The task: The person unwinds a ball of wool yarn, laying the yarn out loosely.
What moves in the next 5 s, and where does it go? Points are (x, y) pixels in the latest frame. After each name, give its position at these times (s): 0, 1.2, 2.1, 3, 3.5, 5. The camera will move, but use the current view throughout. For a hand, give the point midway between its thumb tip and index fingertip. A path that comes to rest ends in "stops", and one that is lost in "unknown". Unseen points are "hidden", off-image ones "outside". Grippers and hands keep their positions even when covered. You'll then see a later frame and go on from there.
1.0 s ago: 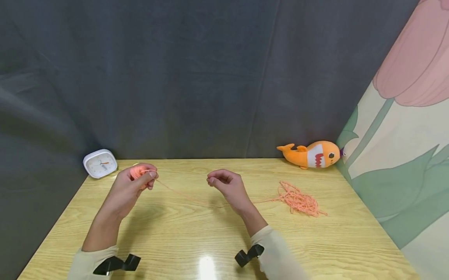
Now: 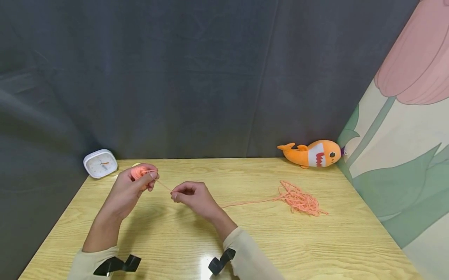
coral pink yarn ball: (140, 173) (165, 186) (166, 185) (160, 179) (161, 180) (161, 187)
left hand: (163, 173) (175, 185) (173, 186) (167, 175) (167, 178) (174, 183)
right hand: (177, 194) (224, 178) (252, 170) (279, 170) (300, 166) (314, 167)

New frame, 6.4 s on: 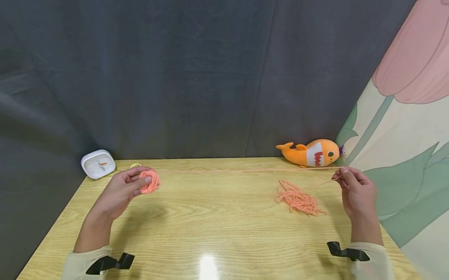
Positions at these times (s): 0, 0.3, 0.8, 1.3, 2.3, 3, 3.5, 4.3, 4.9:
coral pink yarn ball: (149, 181) (146, 180) (138, 173) (140, 175) (146, 180) stops
left hand: (158, 176) (154, 174) (144, 167) (145, 169) (153, 174) stops
right hand: (345, 168) (350, 168) (354, 169) (331, 175) (287, 171) (230, 175) (201, 187) (179, 206) (207, 192)

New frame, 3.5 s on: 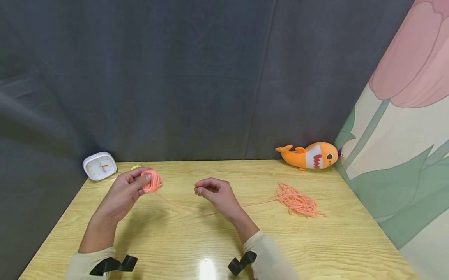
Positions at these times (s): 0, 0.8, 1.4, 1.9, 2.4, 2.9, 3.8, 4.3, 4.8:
coral pink yarn ball: (151, 181) (148, 178) (150, 179) (149, 179) (149, 177) (148, 171) (144, 176) stops
left hand: (159, 175) (156, 172) (156, 174) (155, 174) (154, 172) (150, 170) stops
right hand: (202, 188) (180, 207) (207, 193) (226, 185) (243, 188) (250, 189) (274, 179) (290, 175) (307, 170)

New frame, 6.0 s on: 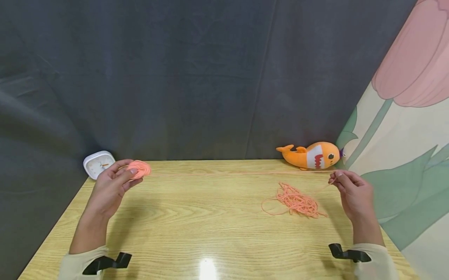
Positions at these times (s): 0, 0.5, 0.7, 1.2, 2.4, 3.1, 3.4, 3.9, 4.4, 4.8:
coral pink yarn ball: (139, 170) (133, 166) (127, 165) (124, 168) (138, 173) (144, 175) (148, 175) (145, 174) (143, 174) (148, 177)
left hand: (142, 167) (138, 167) (133, 165) (134, 164) (148, 170) (154, 171) (157, 171) (155, 170) (151, 168) (155, 171)
right hand: (340, 172) (335, 175) (335, 175) (332, 178) (286, 173) (211, 183) (193, 191) (179, 203) (196, 199) (220, 189)

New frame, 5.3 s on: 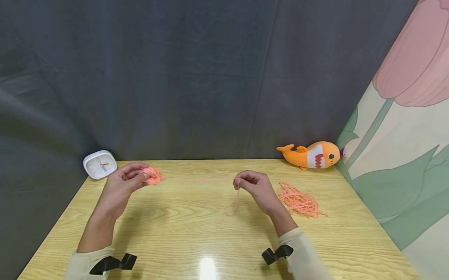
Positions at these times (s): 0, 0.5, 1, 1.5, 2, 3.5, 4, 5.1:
coral pink yarn ball: (152, 176) (148, 177) (146, 176) (143, 176) (142, 175) (148, 176) (150, 177) (152, 178)
right hand: (240, 181) (258, 176) (281, 171) (313, 170) (335, 172) (316, 180) (282, 165) (197, 184)

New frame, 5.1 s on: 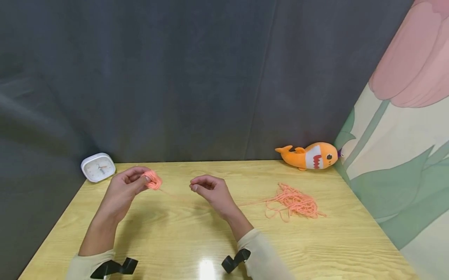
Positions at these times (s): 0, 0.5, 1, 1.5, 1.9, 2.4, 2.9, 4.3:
right hand: (197, 186) (181, 197) (186, 201) (210, 190) (228, 182) (247, 176) (272, 172) (335, 172)

